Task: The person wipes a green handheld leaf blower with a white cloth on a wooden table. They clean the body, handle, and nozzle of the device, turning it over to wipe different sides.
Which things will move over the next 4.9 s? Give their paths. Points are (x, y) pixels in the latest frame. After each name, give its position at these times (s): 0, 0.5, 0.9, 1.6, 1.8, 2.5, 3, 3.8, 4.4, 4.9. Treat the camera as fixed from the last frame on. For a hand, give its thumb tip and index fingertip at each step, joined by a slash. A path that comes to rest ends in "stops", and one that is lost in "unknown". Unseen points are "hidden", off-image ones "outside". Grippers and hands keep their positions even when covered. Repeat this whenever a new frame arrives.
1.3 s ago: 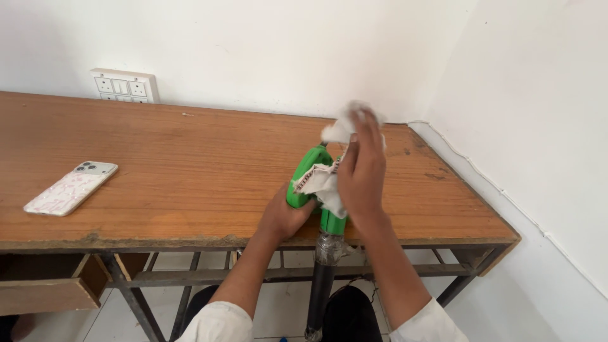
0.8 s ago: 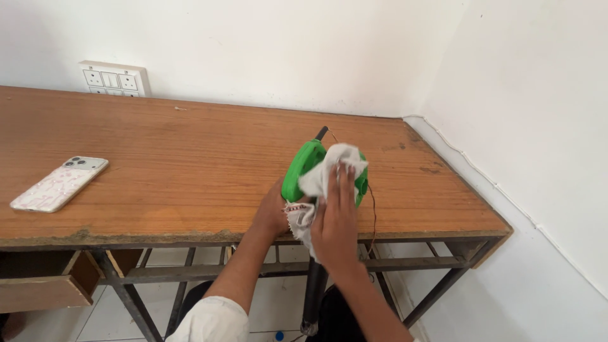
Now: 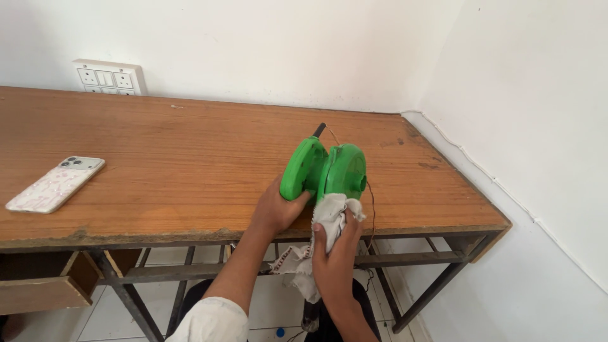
white cloth: (318, 237) (316, 242) (324, 223) (314, 200) (313, 209) (374, 174) (351, 175) (354, 179) (350, 216) (340, 225)
left hand: (307, 193)/(300, 174) (306, 192)/(298, 176) (305, 190)/(297, 178) (306, 191)/(301, 170) (305, 193)/(300, 170) (301, 193)/(294, 172) (295, 186)/(290, 175) (296, 185)/(291, 177) stops
right hand: (319, 226)/(347, 205) (313, 215)/(337, 206) (311, 243)/(321, 210) (290, 217)/(302, 174) (296, 235)/(299, 185) (391, 167)/(386, 140) (359, 139)/(351, 137) (365, 147)/(359, 143) (343, 232)/(358, 200) (331, 252)/(344, 209)

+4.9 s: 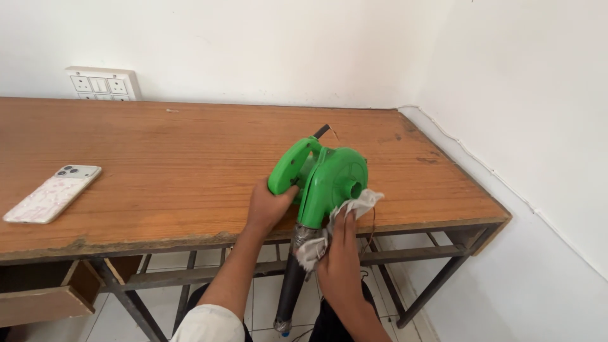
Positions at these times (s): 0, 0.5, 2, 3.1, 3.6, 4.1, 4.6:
white cloth: (339, 225) (328, 232) (349, 257) (328, 175) (334, 171) (333, 206) (340, 195)
left hand: (296, 188)/(289, 184) (295, 188)/(289, 185) (297, 189)/(292, 185) (296, 187)/(290, 185) (299, 186)/(289, 184) (302, 189)/(285, 171) (308, 189)/(283, 169)
right hand: (332, 252)/(343, 209) (321, 256)/(330, 209) (369, 218)/(352, 211) (298, 196)/(302, 163) (303, 181)/(334, 144) (298, 239)/(336, 194) (311, 215)/(345, 171)

